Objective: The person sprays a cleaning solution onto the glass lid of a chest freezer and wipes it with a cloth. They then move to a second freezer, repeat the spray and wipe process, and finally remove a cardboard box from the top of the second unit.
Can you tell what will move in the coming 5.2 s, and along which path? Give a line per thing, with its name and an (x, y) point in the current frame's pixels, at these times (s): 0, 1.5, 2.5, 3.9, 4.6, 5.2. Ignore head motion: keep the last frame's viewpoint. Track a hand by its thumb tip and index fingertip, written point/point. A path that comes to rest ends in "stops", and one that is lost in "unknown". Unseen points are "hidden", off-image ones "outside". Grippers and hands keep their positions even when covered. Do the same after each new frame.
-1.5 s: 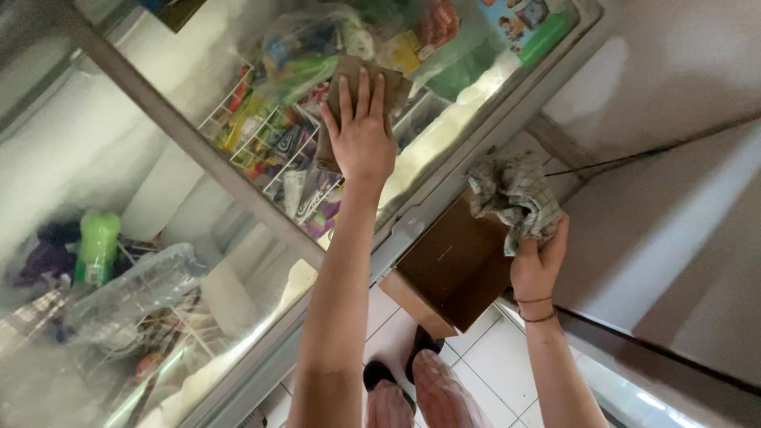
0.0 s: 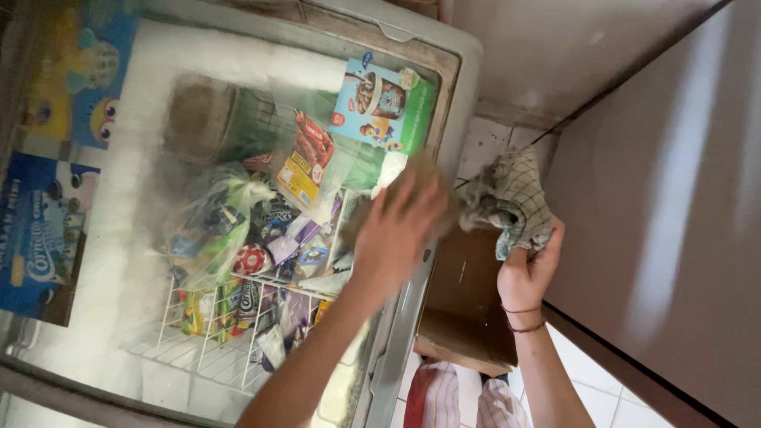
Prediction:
olive-brown cloth: (404, 208) (327, 321) (338, 347) outside outside outside
green checkered rag: (509, 200) (453, 222) (426, 324) outside outside outside
left hand: (429, 241)/(445, 197) (360, 344)/(344, 295) (362, 367)/(348, 341) outside outside outside
right hand: (521, 241)/(530, 214) (471, 243)/(474, 224) (447, 342)/(444, 322) outside outside outside

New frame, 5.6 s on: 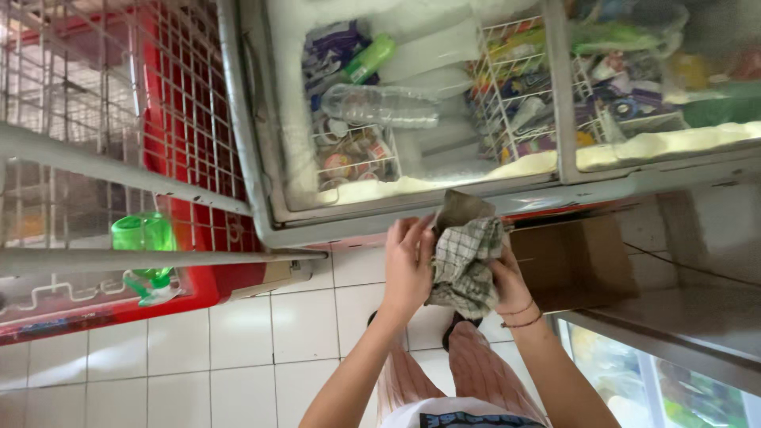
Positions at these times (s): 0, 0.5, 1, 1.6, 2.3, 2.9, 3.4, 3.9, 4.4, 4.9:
olive-brown cloth: (459, 208) (563, 197) (609, 169) (628, 175) stops
green checkered rag: (464, 264) (514, 204) (538, 188) (523, 141) (519, 148) (491, 149) (447, 158) (408, 156) (299, 195) (411, 216)
left hand: (432, 230)/(431, 212) (513, 234)/(517, 197) (550, 207)/(561, 178) (538, 163)/(551, 138) (531, 164)/(546, 137) (492, 165)/(514, 146) (442, 169)/(455, 148) (418, 174)/(407, 150) (320, 196)/(312, 185) (426, 229)/(436, 209)
right hand: (485, 256)/(475, 232) (603, 206)/(607, 180) (639, 172)/(684, 140) (559, 165)/(572, 132) (548, 160)/(573, 128) (545, 158)/(571, 127) (499, 166)/(521, 134) (435, 188)/(447, 151) (434, 184)/(441, 151) (466, 184)/(467, 153)

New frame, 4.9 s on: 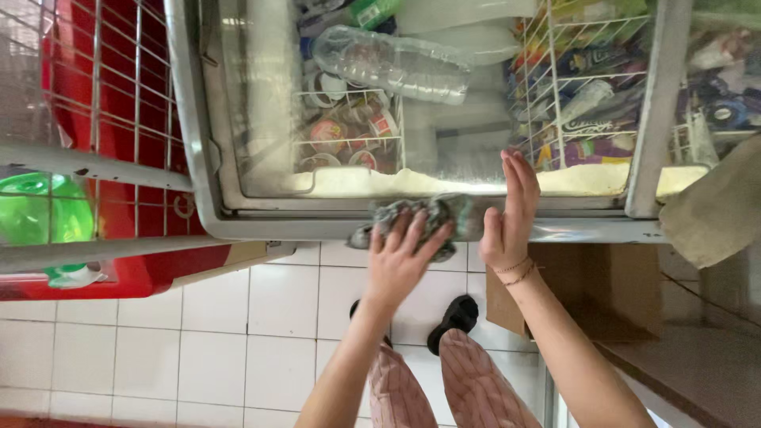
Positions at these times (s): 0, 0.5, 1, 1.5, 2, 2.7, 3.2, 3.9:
green checkered rag: (410, 226) (447, 223) (584, 210) (322, 223) (224, 156) (227, 142) (320, 218) (556, 218)
left hand: (427, 244)/(445, 223) (479, 248)/(482, 218) (594, 258)/(628, 232) (330, 246)/(341, 214) (262, 175)/(222, 124) (260, 180)/(247, 132) (328, 256)/(347, 216) (560, 259)/(603, 239)
right hand: (496, 206)/(505, 157) (582, 243)/(593, 203) (612, 259)/(623, 230) (397, 255)/(393, 240) (318, 219)/(321, 188) (300, 193)/(313, 150) (344, 217)/(355, 168) (658, 205)/(750, 220)

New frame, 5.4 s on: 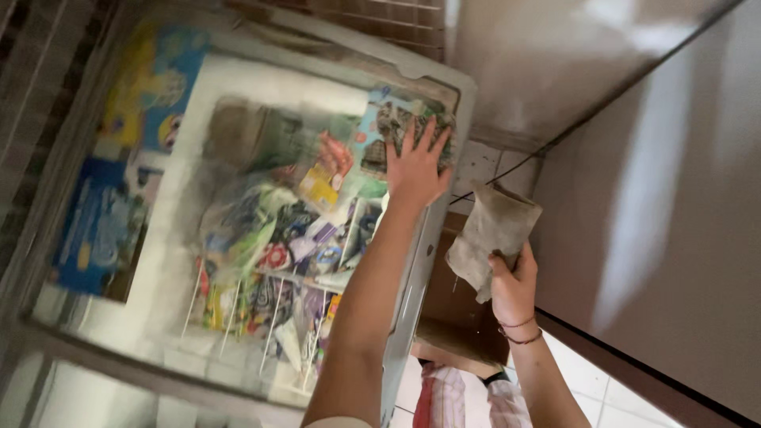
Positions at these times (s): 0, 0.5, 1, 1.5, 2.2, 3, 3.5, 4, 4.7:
olive-brown cloth: (492, 235) (505, 252) (463, 299) outside outside outside outside outside outside
green checkered rag: (404, 137) (432, 106) (400, 270) (357, 426) outside outside outside outside outside
left hand: (449, 168)/(446, 127) (470, 130)/(470, 106) (431, 321)/(429, 300) outside outside outside outside outside outside
right hand: (492, 256)/(498, 230) (495, 274)/(506, 249) (470, 316)/(475, 283) (434, 407)/(418, 369) outside outside outside outside outside

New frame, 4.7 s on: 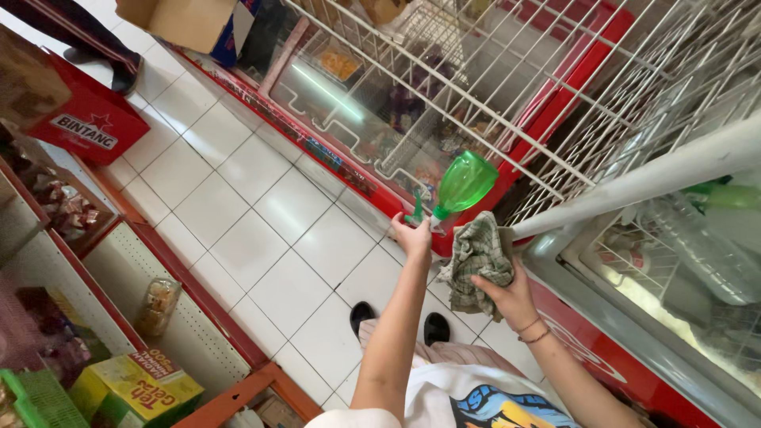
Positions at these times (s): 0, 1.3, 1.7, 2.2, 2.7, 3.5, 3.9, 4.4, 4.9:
olive-brown cloth: (502, 252) (412, 311) (475, 257) (544, 179) (582, 97) hidden hidden hidden hidden
green checkered rag: (476, 259) (455, 291) (455, 257) (466, 193) (494, 91) (555, 110) stops
green spray bottle: (461, 187) (464, 200) (430, 201) (367, 241) (389, 264) (345, 257) (244, 181) (239, 140) (303, 182)
left hand: (429, 218)/(402, 212) (420, 215)/(409, 209) (404, 201)/(406, 186) (366, 229)/(368, 207) (386, 248)/(387, 233) (344, 227)/(338, 206) (231, 182)/(238, 135) (259, 108)/(260, 102) (343, 146)/(339, 153)
right hand: (475, 279)/(486, 255) (437, 293)/(462, 284) (438, 274)/(461, 262) (497, 214)/(518, 219) (501, 135)/(531, 91) (338, 294)/(378, 214) (259, 224)/(314, 165) (233, 178)/(284, 134) (292, 198)/(330, 178)

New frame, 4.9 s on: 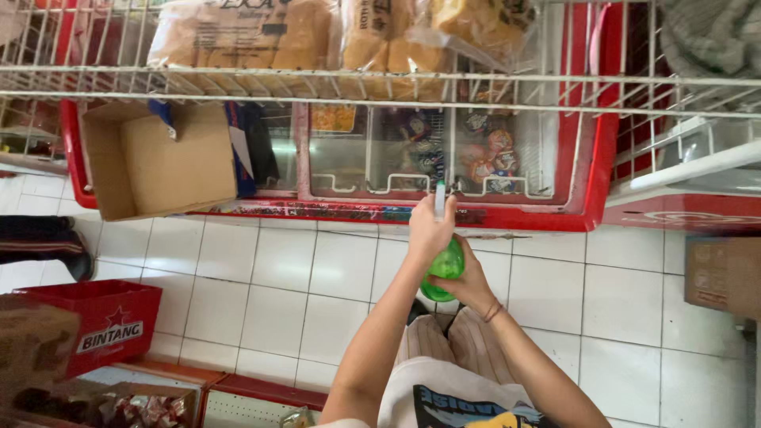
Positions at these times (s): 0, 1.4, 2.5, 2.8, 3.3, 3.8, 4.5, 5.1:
green spray bottle: (442, 259) (574, 270) (719, 4) (706, 9) outside outside stops
left hand: (453, 199)/(443, 206) (532, 323)/(518, 268) (680, 57)/(635, 37) (651, 62)/(607, 44) (663, 43)/(608, 16) (626, 68)/(582, 32) (628, 69)/(585, 34) (617, 77)/(562, 20)
right hand: (430, 279)/(448, 234) (561, 300)/(574, 263) outside outside outside outside outside outside

